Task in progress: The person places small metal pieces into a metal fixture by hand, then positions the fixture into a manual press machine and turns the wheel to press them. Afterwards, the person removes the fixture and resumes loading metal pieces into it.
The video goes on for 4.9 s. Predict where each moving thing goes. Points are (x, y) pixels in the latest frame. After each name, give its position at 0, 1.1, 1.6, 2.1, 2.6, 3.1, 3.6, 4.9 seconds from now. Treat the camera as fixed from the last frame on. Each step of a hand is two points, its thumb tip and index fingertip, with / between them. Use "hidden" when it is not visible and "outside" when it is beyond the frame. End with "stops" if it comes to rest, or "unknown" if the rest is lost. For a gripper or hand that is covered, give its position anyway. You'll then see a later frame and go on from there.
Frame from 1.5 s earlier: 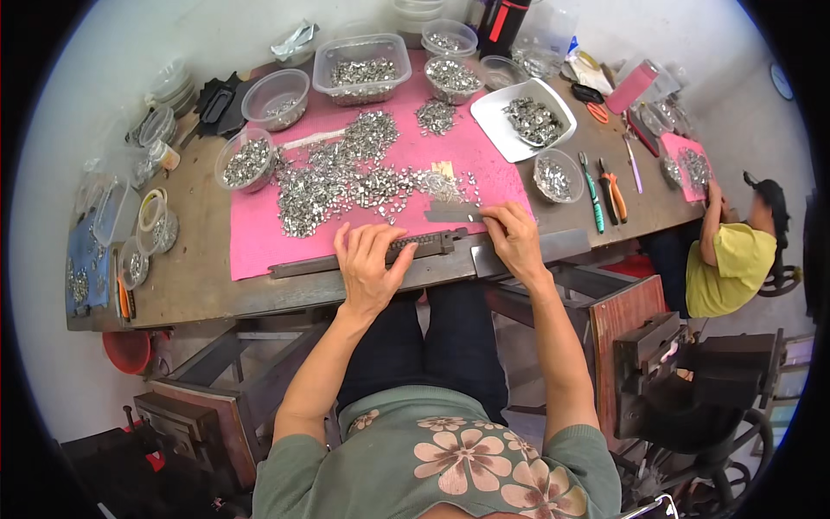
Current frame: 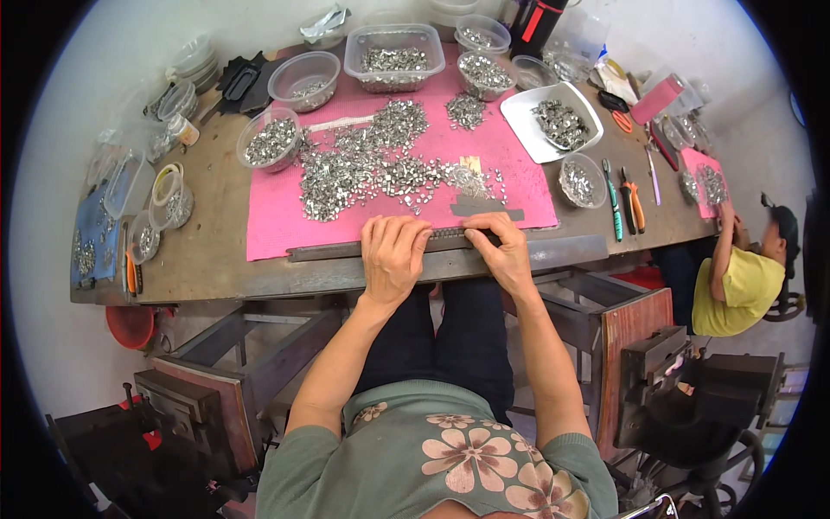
long dark metal fixture with sliding bar: (441, 240) (419, 244) (419, 244) (419, 244) (421, 244) (418, 245) (422, 245) (414, 245)
left hand: (427, 231)/(423, 225) (389, 214)/(387, 208) (397, 212)/(392, 209) (405, 212)/(397, 207) (407, 240)/(403, 235) (404, 239)/(403, 231) (411, 241)/(410, 234) (400, 212)/(397, 209)
right hand: (468, 235)/(468, 226) (445, 205)/(444, 197) (441, 212)/(445, 207) (443, 214)/(445, 209) (440, 232)/(440, 224) (432, 234)/(429, 230) (429, 212)/(433, 209) (434, 232)/(436, 230)

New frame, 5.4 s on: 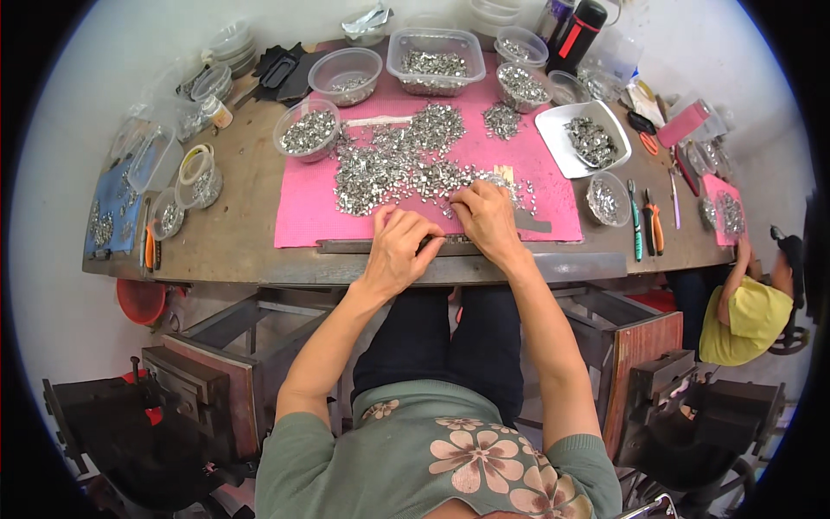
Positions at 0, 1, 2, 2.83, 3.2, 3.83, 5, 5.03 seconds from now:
left hand: (439, 240)/(435, 235) (436, 211)/(435, 183) (428, 208)/(421, 206) (462, 238)/(461, 232) (422, 201)/(419, 198) (431, 205)/(422, 202) (474, 238)/(472, 232) (474, 239)/(473, 232)
right hand: (456, 203)/(455, 201) (469, 243)/(470, 235) (478, 219)/(471, 212) (478, 225)/(477, 220) (474, 232)/(471, 226) (481, 235)/(485, 231) (467, 195)/(471, 192) (468, 196)/(472, 192)

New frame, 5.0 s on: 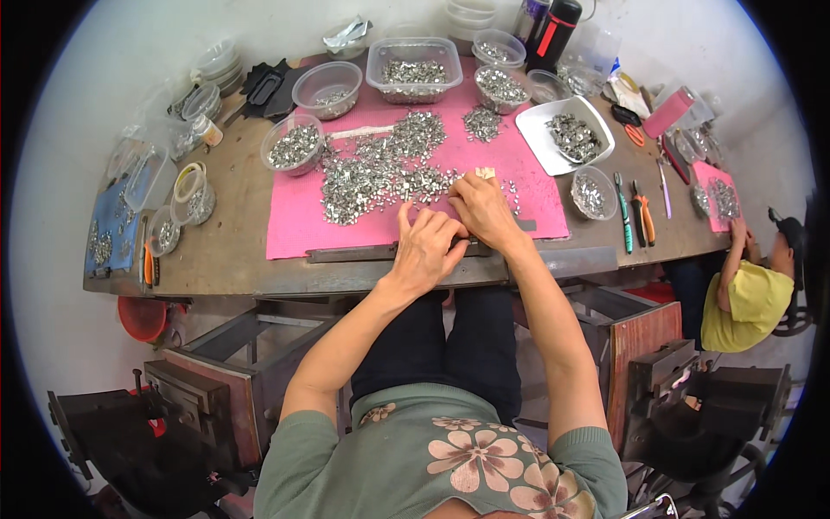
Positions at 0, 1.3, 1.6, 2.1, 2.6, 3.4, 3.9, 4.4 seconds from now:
long dark metal fixture with sliding bar: (472, 248) (434, 248) (462, 244) (466, 258) (457, 253) stops
left hand: (461, 242)/(459, 235) (338, 265)/(327, 240) (438, 278)/(445, 248) (446, 264)/(449, 244) (449, 263)/(449, 241) (449, 260)/(448, 237) stops
right hand: (453, 200)/(456, 196) (476, 230)/(477, 223) (488, 226)/(491, 215) (492, 260)/(490, 263) (489, 144)/(495, 144) (466, 218)/(468, 212) (477, 248)/(481, 242) (473, 246)/(478, 242)

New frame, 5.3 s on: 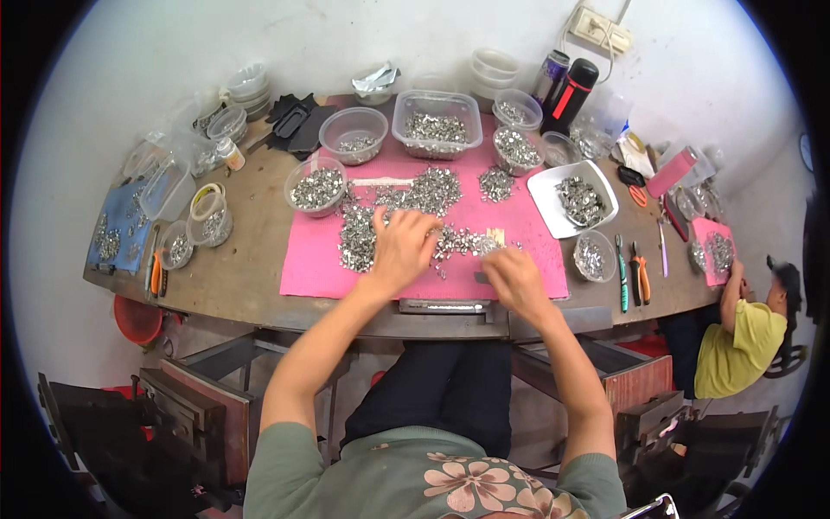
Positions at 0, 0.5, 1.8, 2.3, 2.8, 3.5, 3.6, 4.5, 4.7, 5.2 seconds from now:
long dark metal fixture with sliding bar: (442, 308) (442, 308) (442, 308) (449, 307) (444, 307) (444, 307) (444, 307) (444, 306) (447, 306) (464, 307)
left hand: (437, 237)/(437, 227) (443, 194)/(441, 193) (461, 279)/(461, 274) (437, 279)/(440, 275) (427, 279)/(431, 276) (429, 279)/(429, 277) (427, 277)/(427, 275) (429, 279)/(426, 277) (439, 288)/(438, 285) (457, 304)/(457, 299)
right hand: (482, 268)/(483, 261) (462, 202)/(465, 199) (476, 281)/(479, 276) (476, 304)/(479, 300) (477, 302)/(477, 297) (474, 276)/(478, 273) (473, 279)/(477, 276) (471, 304)/(475, 300) (473, 305)/(473, 301) (483, 298)/(480, 292)

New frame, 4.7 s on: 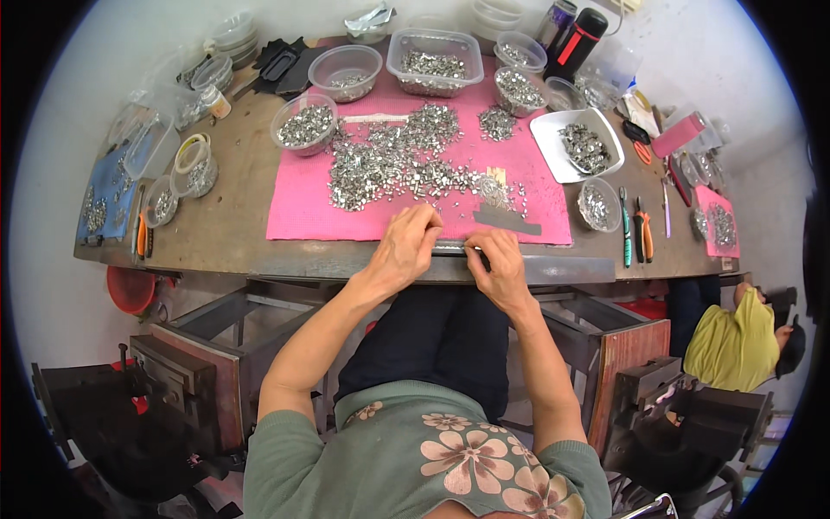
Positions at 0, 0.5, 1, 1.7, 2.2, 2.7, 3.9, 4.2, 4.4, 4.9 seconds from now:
long dark metal fixture with sliding bar: (445, 248) (463, 249) (457, 248) (445, 248) stops
left hand: (436, 228)/(435, 224) (456, 245)/(455, 240) (458, 228)/(454, 220) (437, 189)/(435, 185) (455, 151)/(461, 140) (462, 211)/(476, 200) (462, 213)/(462, 203) (462, 209)/(467, 202) (458, 204)/(464, 197) (456, 210)/(457, 202)
right hand: (472, 247)/(472, 242) (483, 240)/(480, 234) (483, 240)/(479, 234) (460, 208)/(456, 199) (480, 168)/(480, 159) (505, 223)/(503, 210) (494, 226)/(496, 221) (478, 245)/(479, 242) stops

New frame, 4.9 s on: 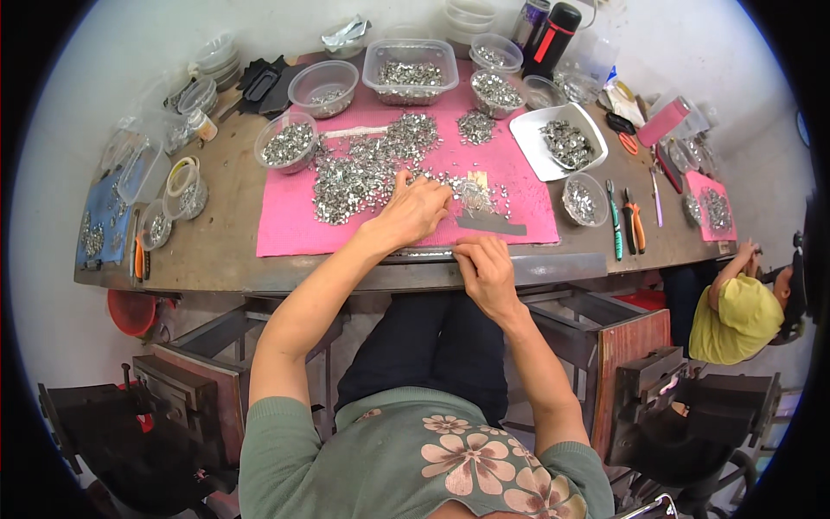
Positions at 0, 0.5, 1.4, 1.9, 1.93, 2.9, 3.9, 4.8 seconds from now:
long dark metal fixture with sliding bar: (425, 254) (452, 251) (428, 253) (425, 254) stops
left hand: (441, 215)/(442, 207) (442, 253)/(443, 244) (182, 190)/(181, 189) (297, 136)/(296, 132) (319, 130)/(319, 127) (428, 175)/(427, 173) (433, 143)/(428, 141) (437, 156)/(436, 153)
right hand: (461, 252)/(462, 248) (472, 244)/(470, 237) (478, 241)/(475, 238) (465, 222)/(463, 216) (460, 221)/(459, 214) (455, 222)/(461, 219) (460, 225)/(469, 223) (456, 249)/(457, 245)

